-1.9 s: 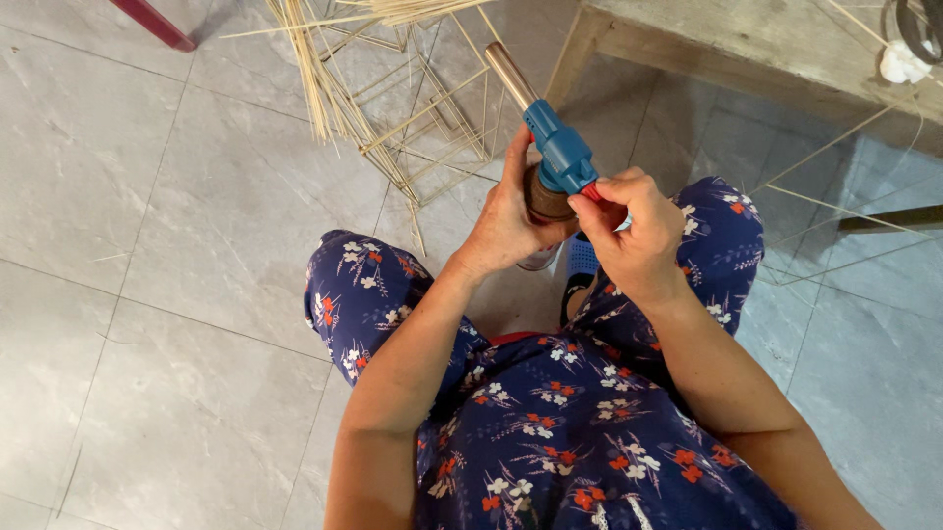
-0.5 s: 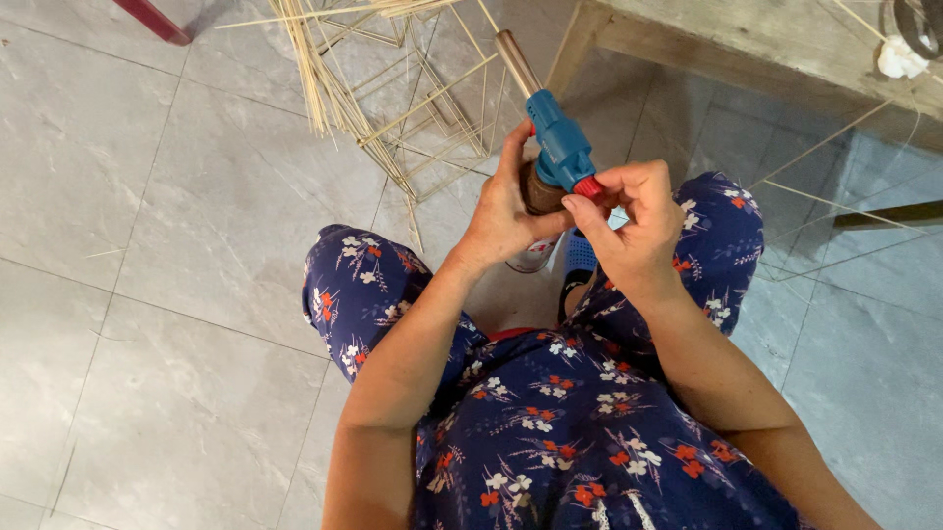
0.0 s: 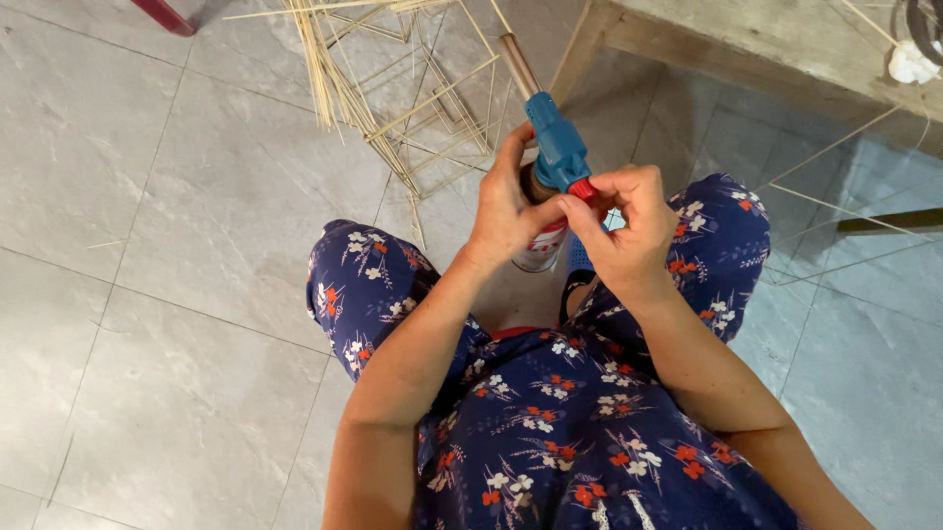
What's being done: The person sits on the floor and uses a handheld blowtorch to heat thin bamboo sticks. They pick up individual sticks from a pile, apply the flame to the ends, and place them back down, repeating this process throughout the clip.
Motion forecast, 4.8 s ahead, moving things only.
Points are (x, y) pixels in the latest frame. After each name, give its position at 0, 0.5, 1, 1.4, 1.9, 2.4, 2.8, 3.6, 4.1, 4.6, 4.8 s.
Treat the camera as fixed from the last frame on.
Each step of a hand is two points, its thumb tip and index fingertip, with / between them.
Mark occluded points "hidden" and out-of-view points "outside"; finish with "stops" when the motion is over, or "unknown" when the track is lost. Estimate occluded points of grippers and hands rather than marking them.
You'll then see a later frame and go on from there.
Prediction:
left hand: (577, 199)/(535, 119) (577, 199)/(531, 122) (576, 198)/(528, 115) (576, 195)/(526, 114) (576, 194)/(529, 113) (574, 193)/(530, 116) (576, 193)/(526, 114) (573, 192)/(528, 116) (575, 189)/(523, 108) (574, 186)/(511, 109) (574, 184)/(515, 113)

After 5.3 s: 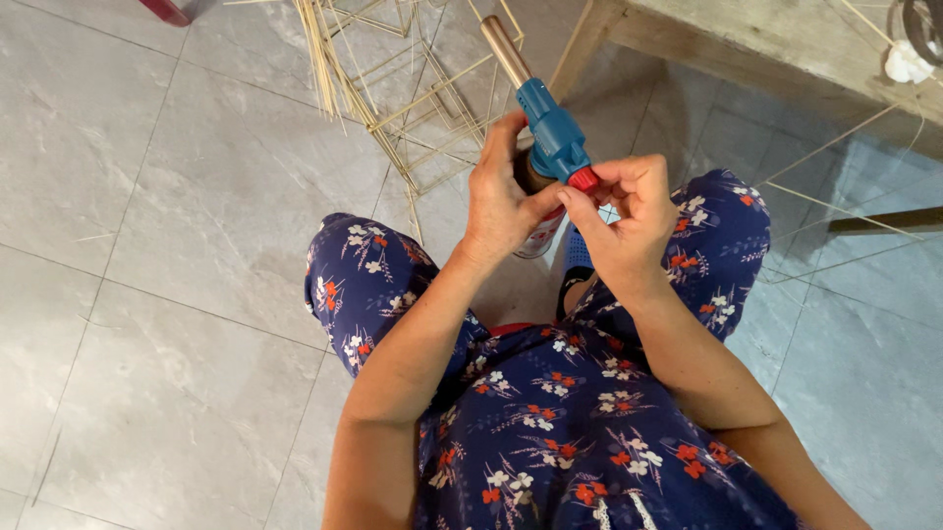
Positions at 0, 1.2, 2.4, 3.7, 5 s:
right hand: (567, 190)/(601, 173) (556, 188)/(582, 174) (553, 197)/(586, 181) (555, 191)/(588, 184) (561, 191)/(592, 189)

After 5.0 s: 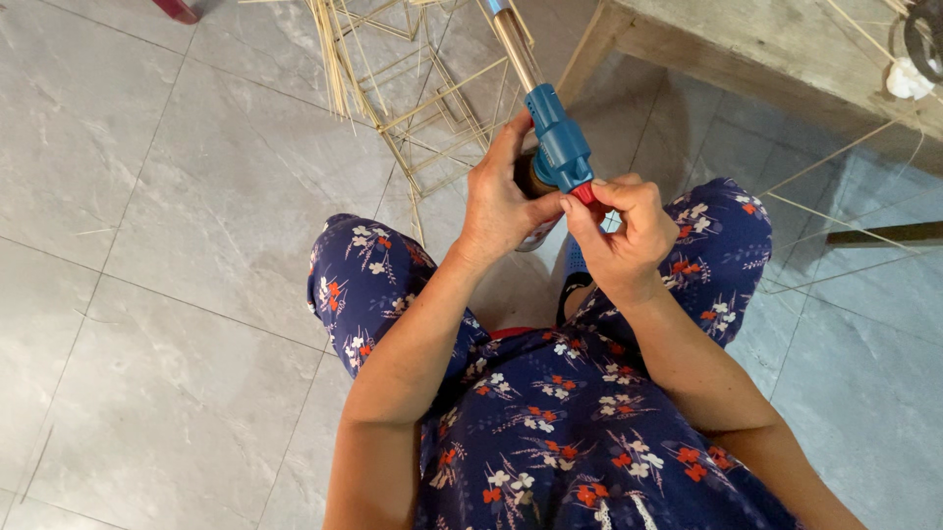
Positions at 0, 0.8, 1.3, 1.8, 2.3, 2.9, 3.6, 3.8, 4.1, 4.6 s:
blue blowtorch with red gas canister: (560, 150) (562, 151) (560, 153) (568, 164) (588, 187) (611, 180) (594, 164) (592, 162) (593, 160) (615, 143)
left hand: (583, 196)/(530, 104) (585, 198)/(535, 102) (582, 197)/(530, 101) (583, 209)/(515, 93) (580, 231)/(557, 109) outside outside outside outside unknown
right hand: (567, 194)/(598, 192) (570, 195)/(601, 194) (565, 211)/(607, 188) (542, 222)/(563, 134) (553, 210)/(576, 147) (577, 198)/(585, 160) (566, 200)/(571, 152) (561, 192)/(568, 158) (563, 185)/(570, 156) (585, 162)/(590, 129)

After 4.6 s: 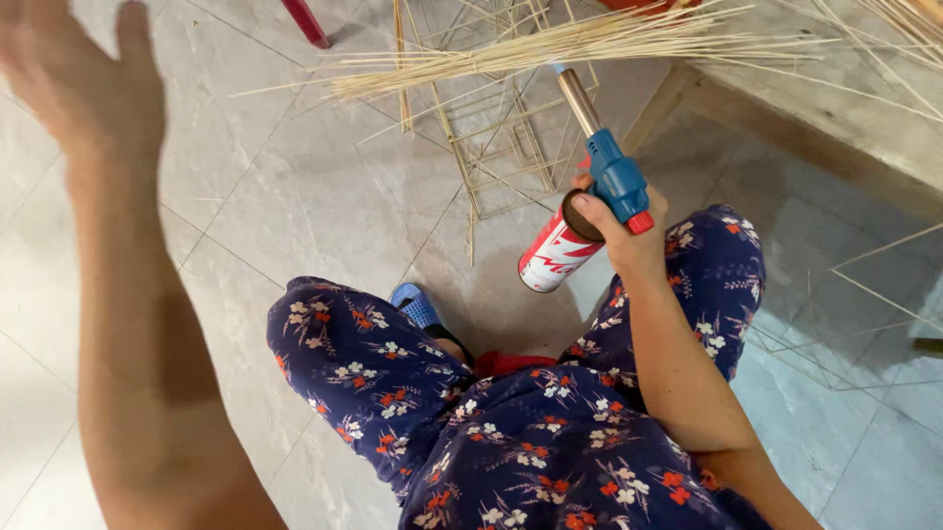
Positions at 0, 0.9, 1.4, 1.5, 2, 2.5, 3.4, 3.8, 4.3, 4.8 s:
blue blowtorch with red gas canister: (609, 187) (604, 199) (608, 198) (609, 198) (612, 199) (604, 198) (610, 201) (614, 200) (620, 202) (623, 203)
bundle of long thin bamboo sticks: (545, 47) outside (559, 26) (553, 33) (519, 32) (533, 29) (493, 16) (485, 15) (478, 5) (478, 5)
right hand: (579, 200)/(588, 172) (574, 215)/(582, 186) (574, 208)/(585, 183) (574, 209)/(586, 185) (578, 210)/(596, 169) (571, 210)/(583, 186) (576, 212)/(593, 179) (580, 211)/(599, 175) (584, 210)/(602, 184) (585, 207)/(605, 183)

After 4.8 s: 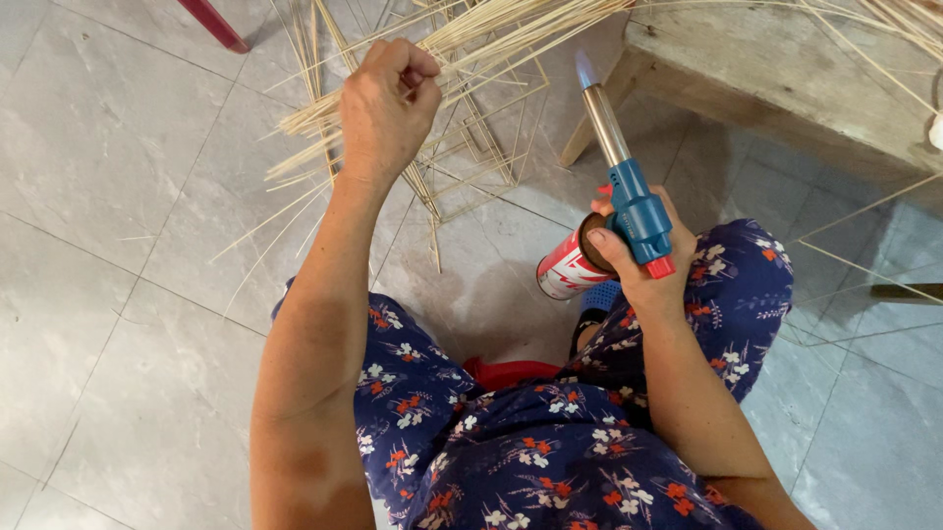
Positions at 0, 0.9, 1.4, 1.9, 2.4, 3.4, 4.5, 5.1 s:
blue blowtorch with red gas canister: (632, 221) (637, 217) (644, 218) (626, 240) (630, 238) (689, 220) (786, 218) (814, 221)
single thin bamboo stick: hidden hidden hidden (528, 45) (543, 75) (564, 77) (593, 88) (582, 105)
left hand: (427, 78)/(429, 72) (419, 71)/(421, 55) (419, 55)/(413, 46) (441, 108)/(438, 98) (444, 138)/(443, 127) (417, 165)/(418, 155) (389, 185)/(389, 172) (363, 203)/(363, 187)
right hand: (593, 229)/(610, 200) (600, 227)/(618, 194) (608, 225)/(627, 193) (590, 255)/(600, 218) (595, 251)/(604, 208) (654, 226)/(672, 183) (750, 213)/(782, 177) (782, 208)/(817, 180)

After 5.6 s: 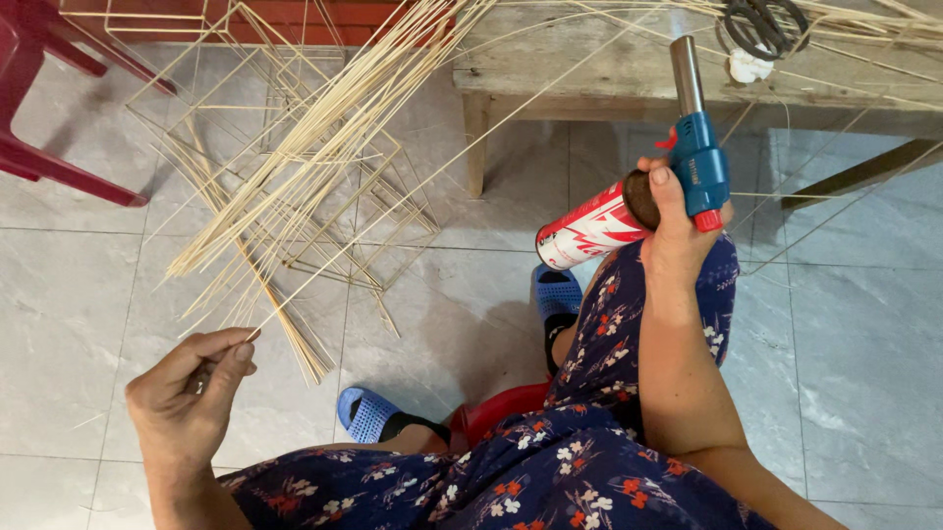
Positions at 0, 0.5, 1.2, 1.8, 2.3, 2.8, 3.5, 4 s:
blue blowtorch with red gas canister: (690, 174) (701, 168) (561, 239) (493, 296) (526, 265) (529, 263) (555, 257) (589, 257)
single thin bamboo stick: (442, 172) (451, 174) (394, 158) (379, 160) (375, 162) (268, 182) (155, 266) (168, 261)
left hand: (247, 345)/(243, 329) (240, 350)/(236, 334) (250, 321)/(248, 310) (302, 264)/(299, 255) (310, 258)/(309, 249) (260, 251)/(264, 240) (186, 256)/(184, 253) (205, 258)/(201, 255)
right hand: (659, 171)/(683, 136) (669, 163)/(694, 131) (538, 259)/(535, 222) (473, 326)/(468, 296) (501, 286)/(498, 244) (505, 283)/(503, 240) (535, 276)/(528, 219) (579, 283)/(549, 219)

